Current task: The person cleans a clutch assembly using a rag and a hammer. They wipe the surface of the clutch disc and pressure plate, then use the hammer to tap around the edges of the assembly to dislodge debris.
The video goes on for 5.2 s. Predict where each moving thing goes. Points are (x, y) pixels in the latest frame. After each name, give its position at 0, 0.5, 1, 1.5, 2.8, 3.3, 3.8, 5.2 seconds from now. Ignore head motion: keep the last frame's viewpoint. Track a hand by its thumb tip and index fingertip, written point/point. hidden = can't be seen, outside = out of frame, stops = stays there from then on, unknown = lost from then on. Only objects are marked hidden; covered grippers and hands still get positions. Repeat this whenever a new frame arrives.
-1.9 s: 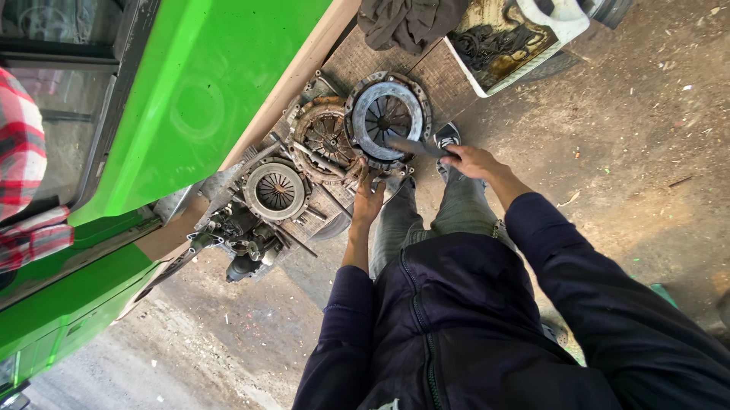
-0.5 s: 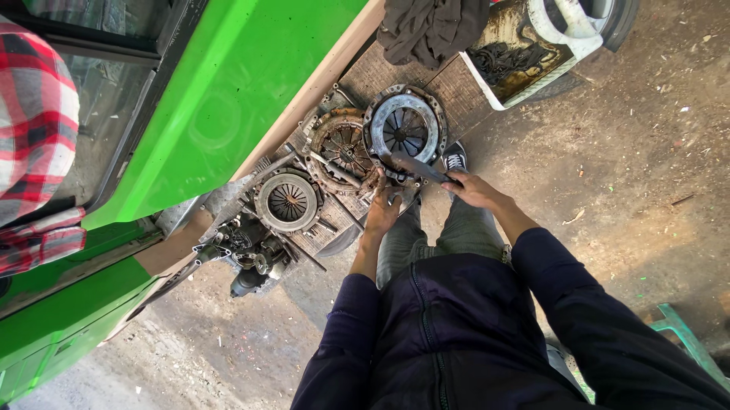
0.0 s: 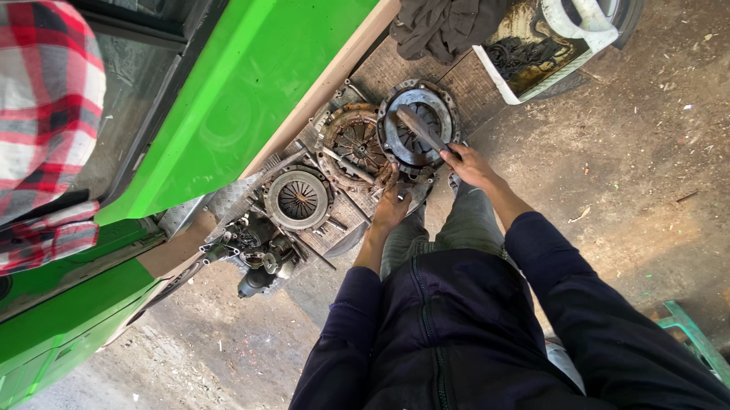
wire brush with long dark handle: (425, 132) (415, 124) (418, 122) (420, 120) (415, 114) (417, 110) (435, 114) (414, 109)
left hand: (410, 195)/(408, 183) (411, 195)/(411, 185) (412, 190)/(412, 180) (409, 187)/(410, 180) (407, 187)/(398, 173) (410, 183)/(403, 171) (409, 186)/(396, 172) (397, 154)/(381, 137)
right hand: (440, 155)/(447, 147) (433, 144)/(437, 141) (432, 147)/(437, 144) (431, 143)/(442, 128) (419, 139)/(428, 136) (419, 136)/(429, 128) (436, 139)/(446, 141) (427, 133)/(440, 137)

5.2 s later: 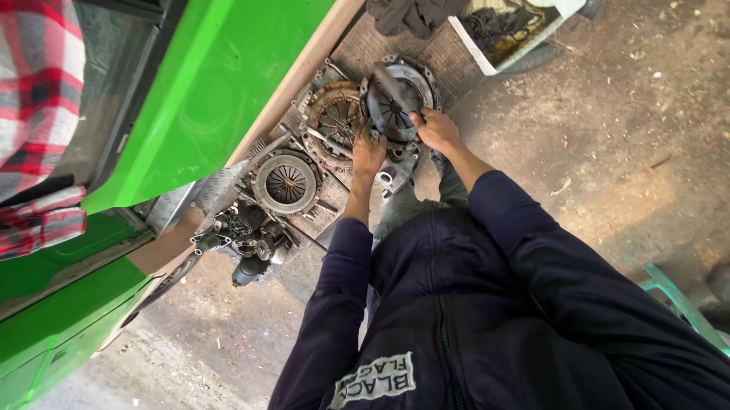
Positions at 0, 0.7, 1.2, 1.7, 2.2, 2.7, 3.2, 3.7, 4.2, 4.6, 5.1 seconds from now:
wire brush with long dark handle: (397, 92) (392, 115) (386, 120) (385, 115) (386, 111) (390, 101) (391, 101) (394, 104) (430, 94) (394, 107) (433, 87)
left hand: (383, 137)/(366, 121) (386, 152)/(358, 127) (384, 147)/(351, 125) (380, 146)/(348, 124) (380, 145)/(349, 125) (380, 146)/(350, 125) (376, 146)/(351, 123) (377, 152)/(351, 128) (379, 147)/(351, 122) stops
right hand: (411, 114)/(423, 119) (418, 123)/(423, 132) (415, 122)/(418, 128) (413, 116)/(414, 118) (413, 116)/(411, 123) (415, 107)/(422, 118) (414, 106)/(422, 112) (420, 109)/(423, 120) (440, 109)/(442, 116) (420, 107)/(424, 118) (444, 105)/(449, 114)

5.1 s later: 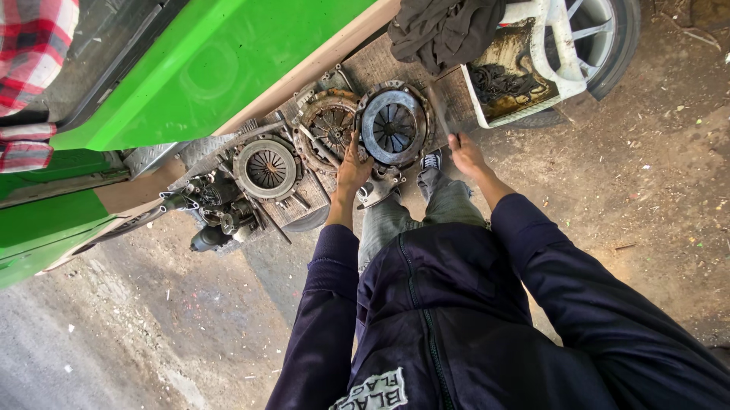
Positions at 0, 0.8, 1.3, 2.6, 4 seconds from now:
wire brush with long dark handle: (440, 113) (427, 110) (420, 103) (378, 126) (412, 169)
left hand: (372, 161)/(352, 129) (372, 161)/(352, 130) (373, 162)/(349, 131) (372, 162)/(340, 137) (364, 161)/(367, 137)
right hand: (447, 134)/(450, 142) (427, 128)/(428, 144) (420, 121)/(418, 139) (402, 142)/(412, 136) (429, 187)/(431, 194)

